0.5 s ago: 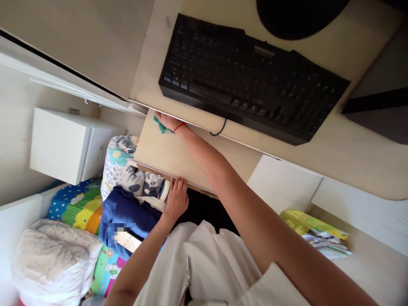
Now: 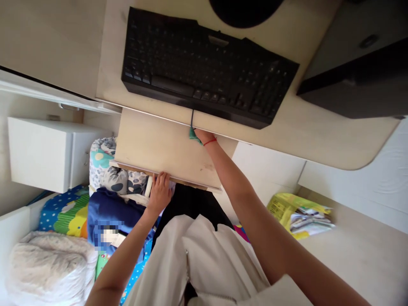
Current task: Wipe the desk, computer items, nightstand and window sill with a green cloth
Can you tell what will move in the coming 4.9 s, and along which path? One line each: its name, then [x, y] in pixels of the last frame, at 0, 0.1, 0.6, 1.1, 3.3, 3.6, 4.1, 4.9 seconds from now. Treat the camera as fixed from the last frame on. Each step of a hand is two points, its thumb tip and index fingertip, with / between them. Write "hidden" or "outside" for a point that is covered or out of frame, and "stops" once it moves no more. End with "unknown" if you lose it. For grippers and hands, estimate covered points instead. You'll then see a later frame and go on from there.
green cloth: [194, 134] [203, 139] [232, 173] [132, 129] [262, 194] [280, 151] [154, 13] [218, 52]
wooden sliding keyboard tray: [173, 151] [173, 151] [173, 151] [173, 151] [176, 146] [179, 131] [171, 123] hidden
left hand: [168, 188]/[170, 175] [168, 188]/[170, 174] [167, 189]/[170, 174] [167, 188]/[169, 174] [180, 170]/[179, 170] [188, 144]/[187, 141] [175, 122]/[176, 123] [151, 99]/[132, 81]
right hand: [186, 122]/[182, 125] [198, 124]/[193, 127] [235, 168]/[238, 158] [138, 143]/[127, 132] [268, 190]/[251, 183] [293, 147]/[267, 130] outside [227, 56]/[201, 53]

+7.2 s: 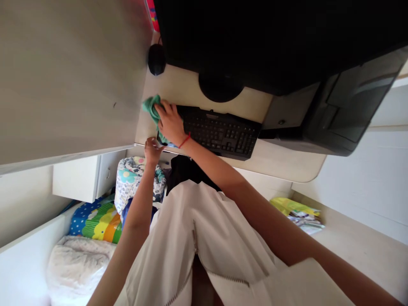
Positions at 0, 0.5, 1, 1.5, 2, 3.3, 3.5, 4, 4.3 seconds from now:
green cloth: [155, 115] [166, 136] [233, 154] [242, 127] [233, 143] [240, 178] [255, 174] [249, 166] [250, 159]
right hand: [164, 118]/[155, 107] [163, 147]/[159, 149] [234, 168]/[221, 159] [238, 130]/[234, 121] [221, 150]/[217, 148] [240, 177]/[237, 179] [252, 164]/[253, 170] [253, 154]/[253, 149] [250, 149]/[254, 144]

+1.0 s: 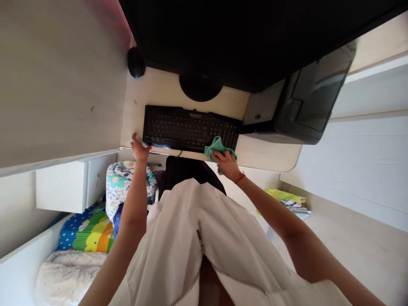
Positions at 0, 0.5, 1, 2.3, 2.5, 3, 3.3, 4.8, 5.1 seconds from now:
green cloth: [218, 150] [223, 124] [217, 140] [227, 173] [239, 168] [233, 161] [233, 154] [216, 196] [224, 188]
wooden sliding keyboard tray: hidden hidden hidden hidden hidden [176, 157] [176, 162] [187, 195] [187, 195]
black keyboard: [191, 130] [191, 130] [191, 130] [191, 130] [191, 131] [191, 131] [192, 130] [176, 177] [175, 174]
left hand: [152, 146]/[135, 134] [165, 146]/[140, 126] [164, 146]/[139, 128] [161, 146]/[140, 131] [154, 155]/[145, 146] [169, 158]/[169, 155] [165, 177]/[166, 166] unknown
right hand: [220, 164]/[208, 156] [220, 128]/[216, 119] [207, 148]/[203, 146] [227, 172]/[224, 174] [236, 159]/[238, 164] [236, 150]/[236, 144] [232, 145]/[236, 140] [212, 186]/[217, 189] unknown

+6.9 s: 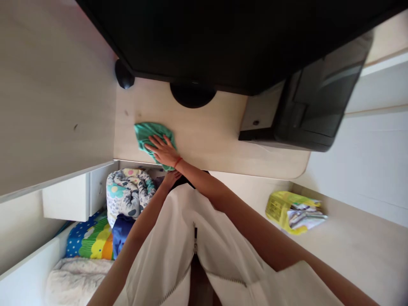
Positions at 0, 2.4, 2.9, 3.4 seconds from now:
green cloth: [154, 142] [137, 145] [137, 156] [97, 188]
wooden sliding keyboard tray: [153, 166] [172, 163] [172, 163] hidden
right hand: [156, 154]/[146, 146] [138, 157]/[125, 147] [142, 164]/[143, 166] [92, 188]/[93, 186]

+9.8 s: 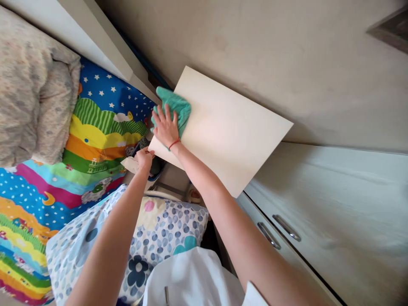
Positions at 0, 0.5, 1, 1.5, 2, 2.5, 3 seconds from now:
green cloth: [172, 112] [252, 170] [161, 130] [239, 176] [258, 214] [235, 207] [246, 259]
left hand: [155, 151]/[155, 147] [155, 150]/[154, 146] [154, 155]/[153, 148] [175, 176]/[178, 173] [208, 226]/[202, 220] [203, 194]/[214, 194] outside
right hand: [157, 124]/[153, 108] [237, 173]/[252, 162] [146, 148]/[142, 135] [231, 194]/[226, 182] [268, 224]/[262, 211] [260, 209]/[239, 192] [249, 265]/[233, 221]

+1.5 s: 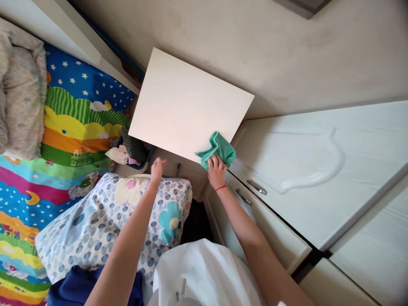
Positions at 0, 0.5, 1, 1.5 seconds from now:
green cloth: [216, 151] [228, 174] [211, 174] [209, 198]
left hand: [159, 157]/[162, 156] [193, 200]/[189, 196] [182, 167]/[194, 168] [218, 228]/[210, 228]
right hand: [211, 168]/[206, 159] [235, 180]/[232, 172] [229, 171]/[214, 162] [212, 203]/[203, 178]

